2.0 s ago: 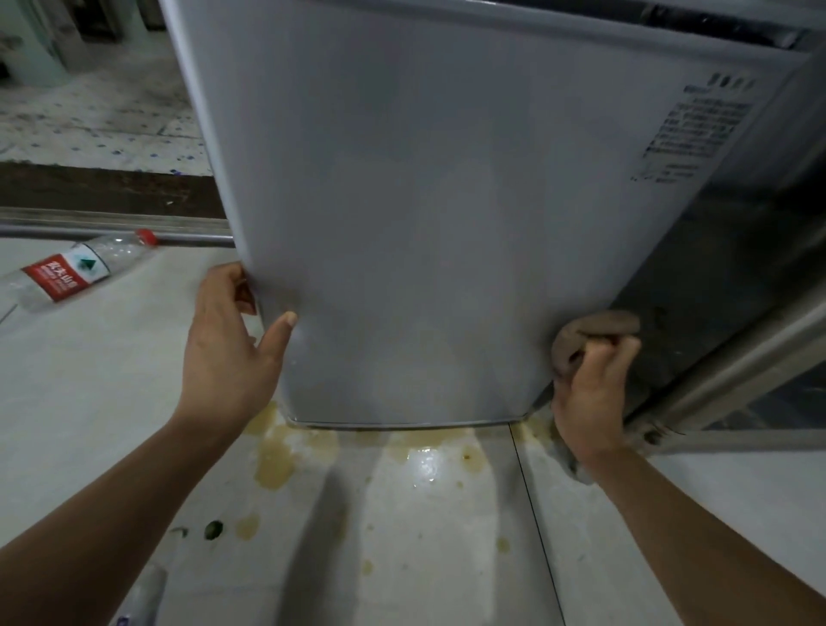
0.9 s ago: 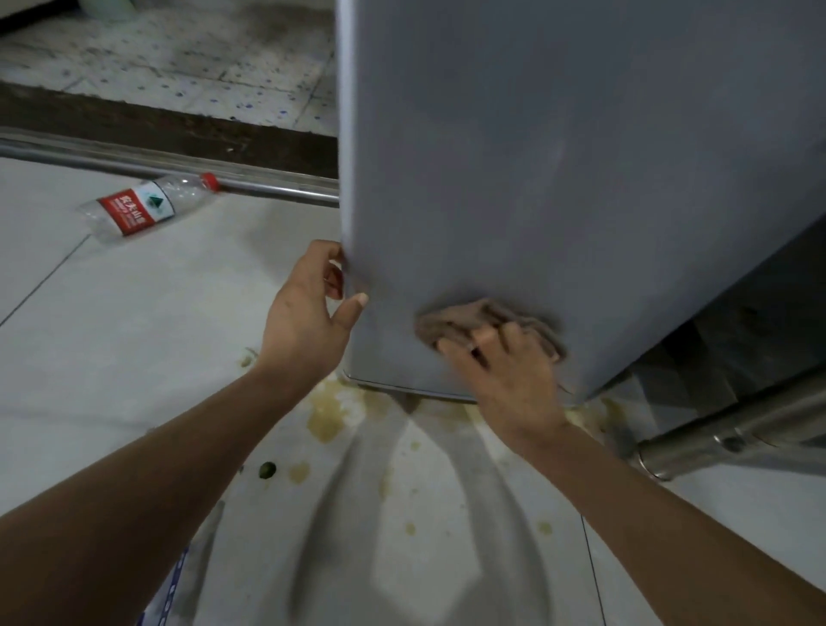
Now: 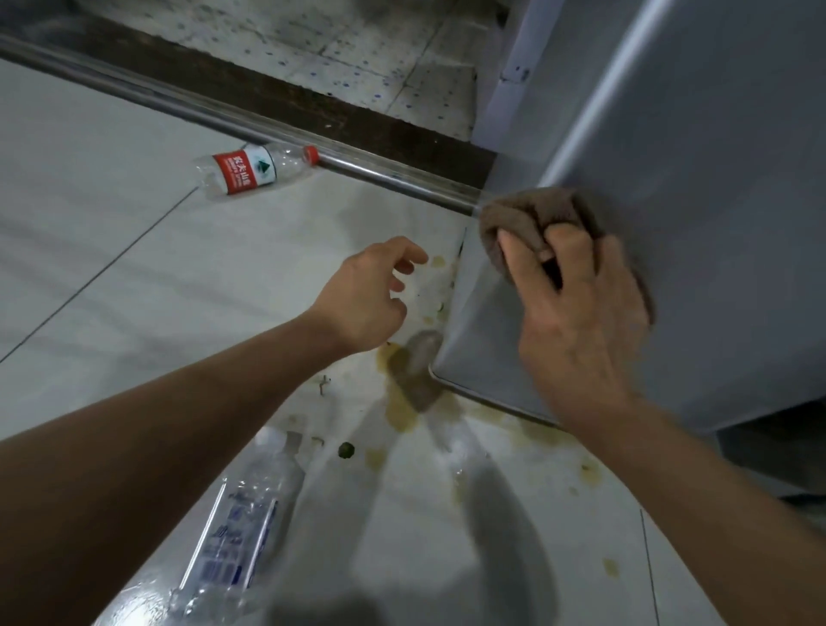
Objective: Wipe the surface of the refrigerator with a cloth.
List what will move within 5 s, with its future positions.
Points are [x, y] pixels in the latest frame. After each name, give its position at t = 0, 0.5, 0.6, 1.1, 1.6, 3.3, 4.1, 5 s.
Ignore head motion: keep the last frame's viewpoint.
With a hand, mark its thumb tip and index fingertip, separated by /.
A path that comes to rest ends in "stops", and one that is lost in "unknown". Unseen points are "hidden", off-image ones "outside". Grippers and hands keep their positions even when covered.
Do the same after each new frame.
brown cleaning cloth: [549, 232] [467, 365] [481, 359] [533, 386] [602, 397] [604, 430] [481, 398] [677, 467]
left hand: [396, 303]/[427, 257] [385, 332]/[409, 302] [391, 335]/[416, 304] [462, 341]/[464, 307] [479, 329]/[463, 313] [450, 340]/[447, 337] [391, 371]/[417, 335] [458, 343]/[445, 341]
right hand: [547, 265]/[521, 221] [452, 409]/[440, 386] [461, 397]/[450, 378] [525, 418]/[506, 397] [600, 414]/[570, 401] [605, 457]/[591, 419] [463, 427]/[461, 407] [643, 482]/[643, 449]

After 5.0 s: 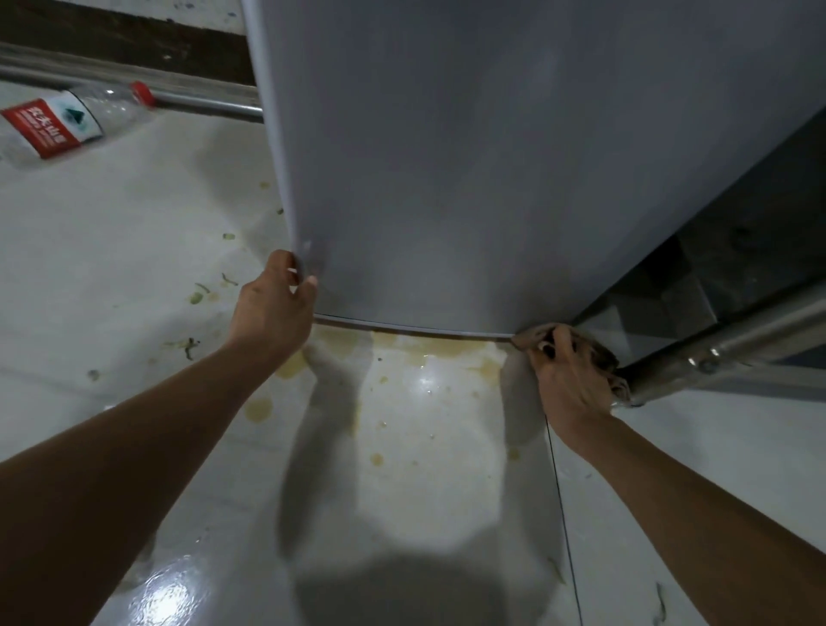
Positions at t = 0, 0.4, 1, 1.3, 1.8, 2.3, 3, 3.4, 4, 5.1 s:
brown cleaning cloth: [568, 348] [585, 349] [537, 345] [558, 332] [697, 224] outside hidden hidden hidden outside
left hand: [309, 270]/[300, 271] [355, 302]/[342, 272] [617, 193]/[621, 199] [619, 200]/[624, 202] outside/[796, 18] outside unknown
right hand: [539, 370]/[538, 340] [569, 368]/[589, 330] [548, 344]/[560, 301] [561, 324]/[585, 287] [705, 201]/[738, 143] outside unknown

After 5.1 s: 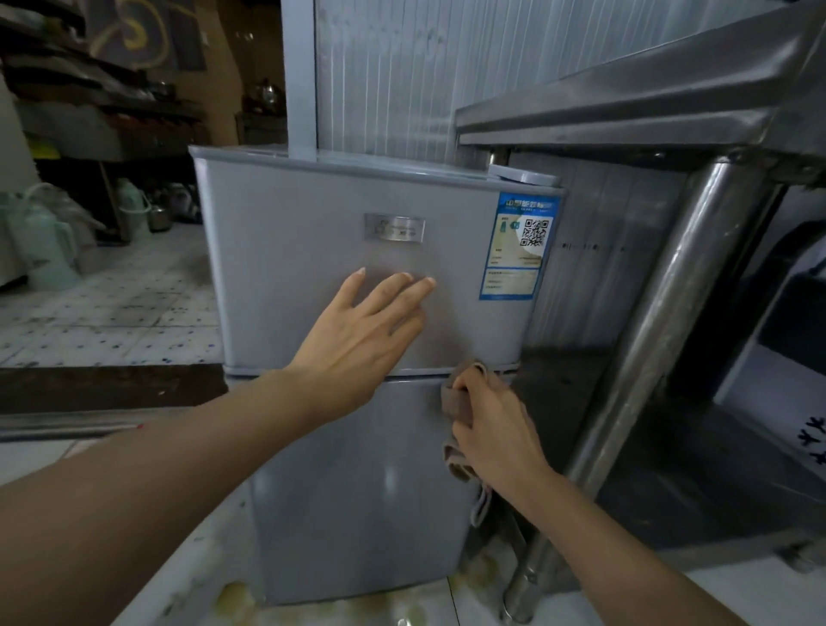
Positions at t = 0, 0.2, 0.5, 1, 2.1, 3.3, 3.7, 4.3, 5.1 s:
brown cleaning cloth: [462, 416] [421, 414] [366, 353] outside outside [281, 154] [280, 153] [288, 148] [292, 154]
left hand: [362, 361]/[404, 320] [343, 355]/[381, 326] [249, 323]/[305, 299] outside [132, 39]/[191, 43] [245, 163]/[285, 153] [247, 167]/[291, 153] [261, 164]/[293, 152] [267, 171]/[281, 124]
right hand: [457, 405]/[454, 381] [415, 403]/[412, 380] [375, 357]/[355, 317] outside outside/[280, 6] [241, 171]/[265, 158] [243, 167]/[271, 156] [262, 157]/[282, 156] [275, 171]/[290, 162]

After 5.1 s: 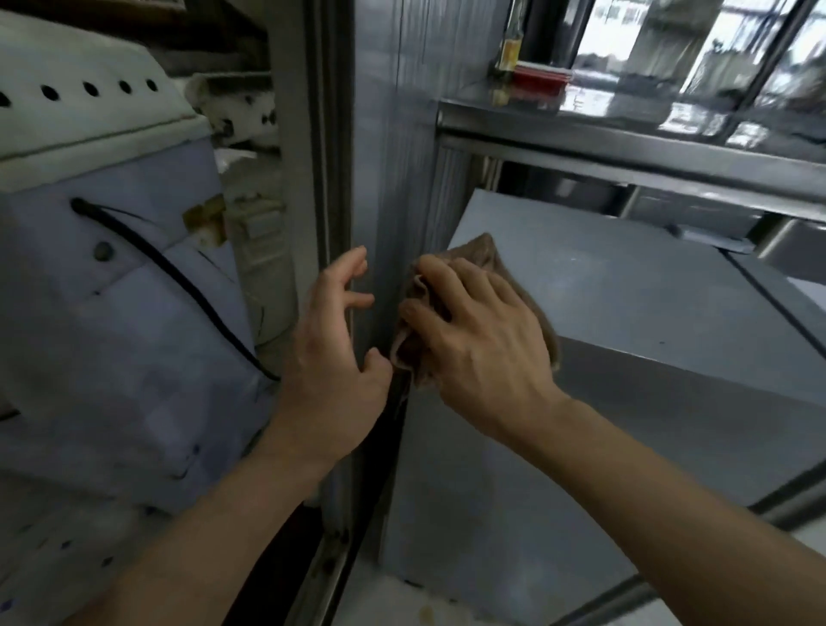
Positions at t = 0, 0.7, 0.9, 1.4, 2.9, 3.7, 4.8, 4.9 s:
brown cleaning cloth: [467, 303] [471, 342] [463, 405] [513, 421] outside [770, 475] [539, 424] [530, 407]
left hand: [376, 353]/[369, 250] [392, 356]/[416, 272] [384, 360]/[415, 277] [443, 373]/[490, 300] [677, 429]/[704, 354] [595, 395]/[608, 319] [448, 359]/[451, 284] [445, 363]/[449, 287]
right hand: [420, 344]/[416, 310] [441, 392]/[418, 341] [450, 453]/[421, 414] [519, 459]/[490, 413] [822, 460]/outside [717, 472]/[769, 433] [517, 441]/[509, 410] [496, 420]/[499, 386]

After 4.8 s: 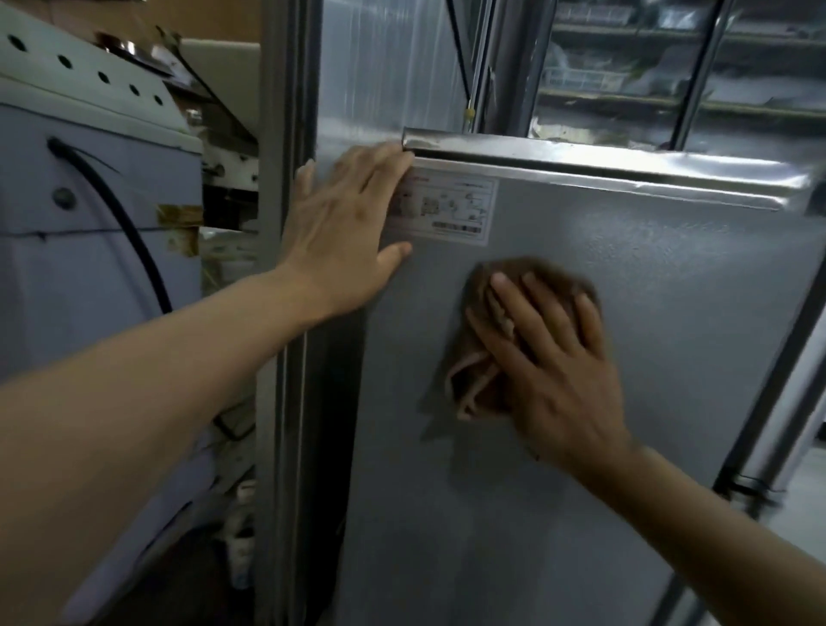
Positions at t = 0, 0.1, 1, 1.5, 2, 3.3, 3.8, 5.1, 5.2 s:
brown cleaning cloth: [514, 325] [501, 302] [383, 378] [400, 416] [471, 539] [699, 521] [655, 609] [460, 624] [452, 554]
left hand: [410, 247]/[409, 149] [407, 254]/[407, 156] [299, 339]/[304, 263] [317, 425]/[324, 352] [387, 430]/[358, 365] [419, 476]/[350, 397] [419, 495]/[352, 433] [358, 558]/[350, 496] [356, 568]/[350, 500]
right hand: [494, 367]/[478, 301] [467, 341]/[465, 270] [362, 415]/[358, 386] [406, 446]/[373, 415] [493, 568]/[456, 541] [711, 555]/[711, 479] [675, 625]/[657, 575] outside/[436, 604] [456, 555]/[434, 524]

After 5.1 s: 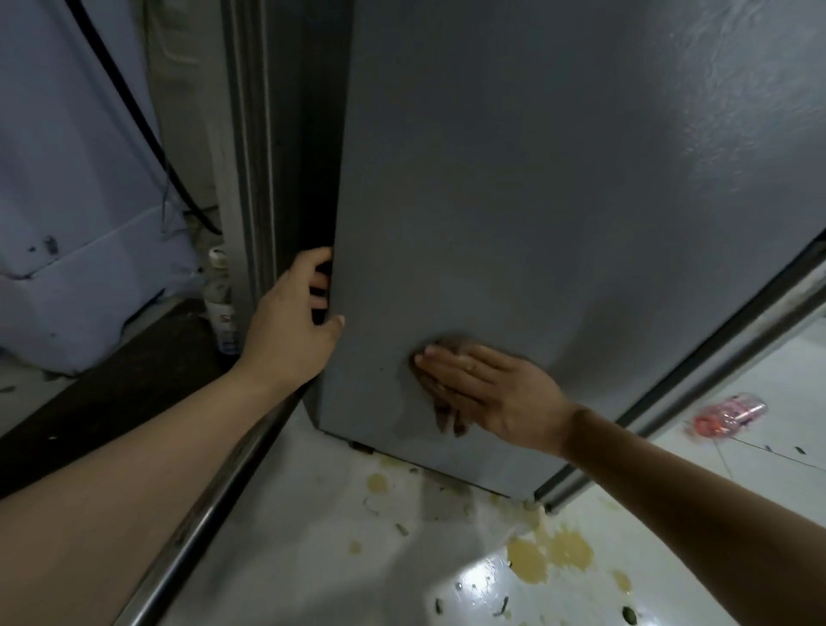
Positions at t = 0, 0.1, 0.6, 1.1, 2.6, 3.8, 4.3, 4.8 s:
brown cleaning cloth: [452, 379] [455, 307] [391, 283] [353, 237] [464, 391] [594, 441] [589, 449] [537, 482]
left hand: [347, 313]/[338, 249] [344, 322]/[338, 254] [323, 342]/[332, 263] [274, 335]/[271, 273] [356, 359]/[326, 313] [426, 424]/[407, 346] [397, 472]/[416, 391] [343, 443]/[319, 368]
right hand: [455, 382]/[429, 362] [461, 309]/[438, 275] [389, 287]/[367, 250] [344, 232]/[329, 204] [479, 399]/[453, 375] [621, 443]/[604, 429] [617, 454]/[597, 427] [564, 484]/[534, 462]

